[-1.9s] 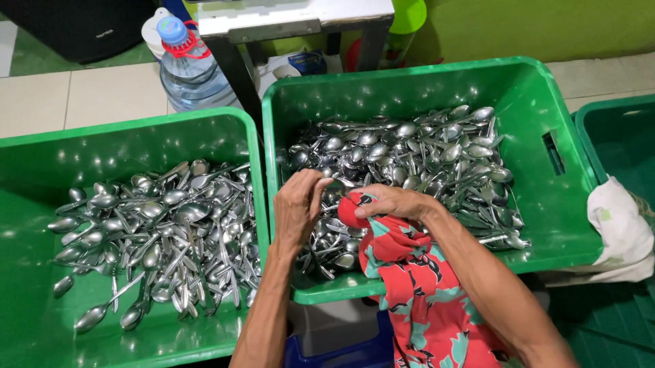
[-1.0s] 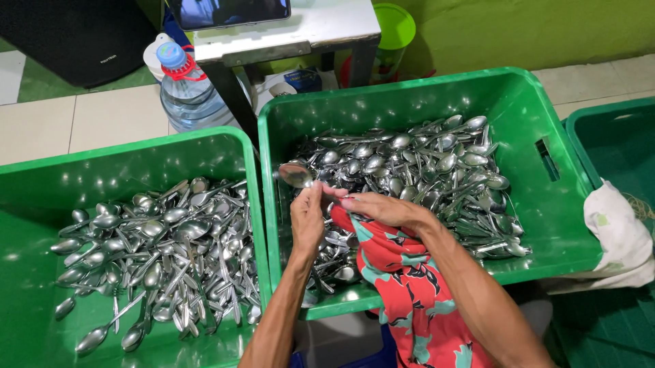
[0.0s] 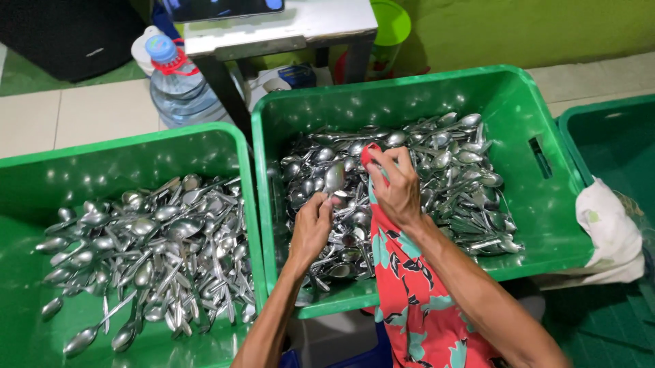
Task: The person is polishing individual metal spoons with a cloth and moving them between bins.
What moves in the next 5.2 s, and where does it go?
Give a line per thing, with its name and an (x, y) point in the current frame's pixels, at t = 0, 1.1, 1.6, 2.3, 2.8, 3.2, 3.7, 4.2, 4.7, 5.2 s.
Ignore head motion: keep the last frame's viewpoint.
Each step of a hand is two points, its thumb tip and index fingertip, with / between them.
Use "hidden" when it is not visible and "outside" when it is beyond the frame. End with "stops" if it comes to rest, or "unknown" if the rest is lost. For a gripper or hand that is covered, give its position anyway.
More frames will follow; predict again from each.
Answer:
red floral cloth: (414, 281) (416, 288) (412, 285) (418, 264) (419, 256) (414, 255) (416, 284) (419, 296) (410, 280) (408, 285)
large metal spoon: (332, 190) (335, 191) (269, 187) (161, 225) stops
large metal spoon: hidden hidden hidden hidden hidden (360, 208) (317, 185) (323, 179) (333, 181) (337, 160)
left hand: (327, 205)/(340, 206) (328, 203)/(334, 204) (261, 178)/(276, 181) (347, 210)/(347, 206) (356, 213)/(350, 222) (361, 215)/(357, 223) (306, 183)/(307, 187) (313, 177)/(315, 177) (308, 176)/(313, 179) (365, 217)/(354, 195)
right hand: (372, 165)/(370, 154) (361, 171)/(360, 165) (357, 179)/(354, 171) (436, 132)/(427, 130) (458, 127)/(461, 124) (445, 133)/(437, 129) (371, 160)/(370, 148) (340, 177)/(332, 169) (378, 154)/(378, 148) (350, 174)/(356, 172)

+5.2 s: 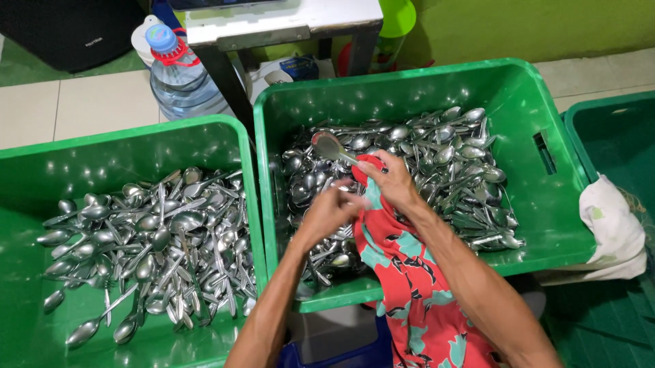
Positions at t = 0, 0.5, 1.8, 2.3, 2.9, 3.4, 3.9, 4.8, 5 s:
large metal spoon: (342, 154) (338, 151) (347, 178) (331, 168) (342, 177) (351, 168) (367, 171) (316, 201) (323, 201)
left hand: (369, 212)/(358, 190) (371, 208)/(359, 220) (339, 187)/(347, 205) (331, 179)/(337, 192) (349, 185)/(348, 192) (345, 188)/(342, 192) (371, 218)/(368, 235) (297, 155)/(312, 149) (309, 156)/(336, 166)
right hand: (354, 169)/(360, 167) (355, 164)/(362, 172) (364, 166)/(365, 158) (374, 160)/(375, 153) (351, 175)/(342, 169) (374, 141)/(367, 146) (366, 157)/(365, 159) (345, 216)/(341, 226) (351, 175)/(343, 172)

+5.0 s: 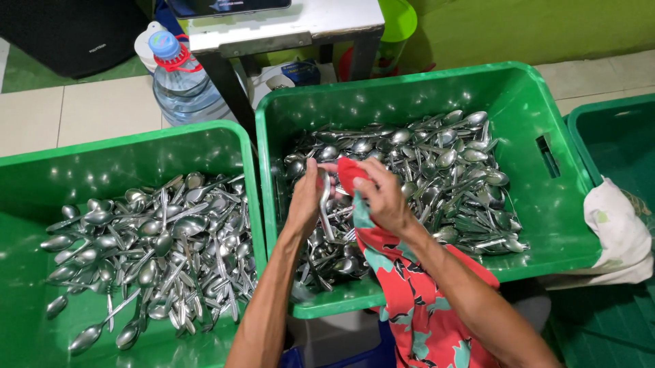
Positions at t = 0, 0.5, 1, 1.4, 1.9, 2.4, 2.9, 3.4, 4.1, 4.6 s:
red floral cloth: (411, 286) (424, 304) (421, 284) (420, 295) (420, 276) (423, 264) (427, 266) (424, 271) (424, 289) (416, 272)
large metal spoon: (324, 204) (310, 202) (338, 168) (329, 166) hidden hidden hidden hidden hidden hidden
small metal spoon: hidden hidden hidden hidden hidden hidden (312, 149) (338, 156) (356, 181) (365, 177)
left hand: (310, 160)/(337, 169) (290, 162)/(306, 174) (314, 170)/(313, 170) (304, 165)/(302, 166) (321, 164)/(320, 159) (331, 176)/(327, 173) (303, 157)/(301, 159) (327, 182)/(328, 183) (353, 206)/(353, 206) (352, 205)/(354, 207)
right hand: (353, 179)/(345, 176) (314, 232)/(307, 206) (394, 156)/(398, 147) (358, 161)/(356, 146) (408, 140)/(409, 124) (404, 138)/(403, 124) (405, 138)/(403, 125) (397, 142)/(394, 132) (366, 167)/(362, 163) (386, 146)/(380, 139)

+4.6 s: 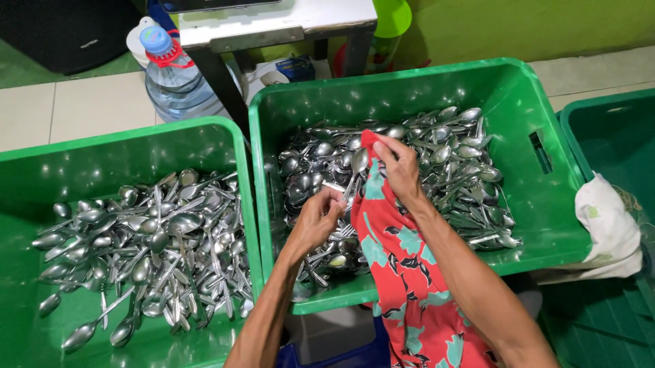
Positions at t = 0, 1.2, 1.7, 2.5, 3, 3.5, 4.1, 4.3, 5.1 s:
red floral cloth: (404, 271) (402, 283) (406, 293) (412, 295) (418, 300) (411, 294) (404, 289) stops
small metal spoon: (354, 176) (348, 174) (324, 212) (311, 188) (302, 194) (342, 134) (307, 170) (295, 171) (352, 176)
left hand: (341, 205)/(343, 206) (350, 196)/(330, 177) (294, 166)/(314, 163) (293, 164)/(323, 166) (278, 170)/(296, 161) (355, 187)/(373, 192) (325, 175)/(336, 165) (307, 176)/(326, 172) (339, 195)/(350, 176)
right hand: (375, 146)/(369, 138) (336, 191)/(339, 196) (332, 239)/(336, 239) (329, 192)/(318, 176) (323, 220)/(312, 204) (355, 167)/(359, 159) (327, 186)/(327, 182) (342, 179)/(332, 188) (356, 160)/(360, 149)

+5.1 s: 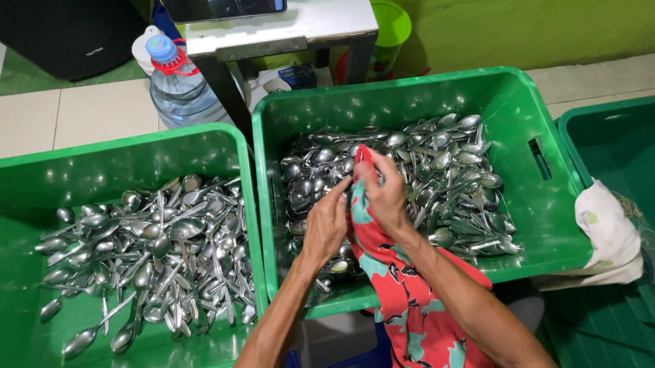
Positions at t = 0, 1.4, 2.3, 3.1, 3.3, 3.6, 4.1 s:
red floral cloth: (407, 286) (415, 304) (412, 293) (423, 283) (425, 282) (423, 258) (431, 270)
small metal spoon: (353, 179) (314, 194) (254, 185) hidden hidden hidden hidden
left hand: (341, 198)/(352, 179) (306, 177)/(315, 169) (218, 144)/(224, 141) (359, 196)/(367, 203) (373, 181)/(379, 197) (384, 180)/(365, 172) (395, 224)/(387, 225)
right hand: (358, 163)/(361, 152) (326, 210)/(314, 201) (341, 188)/(341, 178) (400, 184)/(397, 159) (397, 217)/(371, 176) (454, 158)/(436, 137) (448, 139)/(435, 157)

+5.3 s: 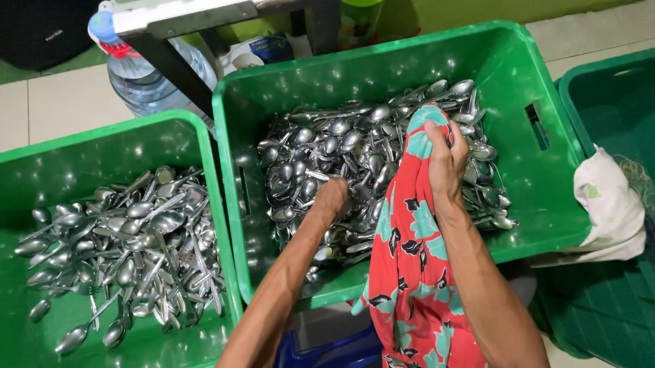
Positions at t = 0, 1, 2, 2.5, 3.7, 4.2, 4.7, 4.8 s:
red floral cloth: (414, 256) (393, 257) (398, 270) (400, 280) (381, 263) stops
metal spoon: (343, 184) (334, 158) (318, 164) (300, 164) (276, 150) (309, 150) (324, 172) hidden
left hand: (341, 194)/(341, 201) (317, 184)/(321, 183) (304, 182)/(315, 186) (297, 182)/(305, 183) (273, 172)/(281, 170) (299, 177)/(309, 186) (330, 193)/(320, 203) (328, 190)/(315, 213)
right hand: (430, 124)/(438, 120) (350, 142)/(346, 126) (350, 142)/(350, 130) (315, 172)/(301, 154) (336, 149)/(344, 153) (310, 163)/(309, 154) (330, 152)/(329, 151) (324, 156)/(328, 153)

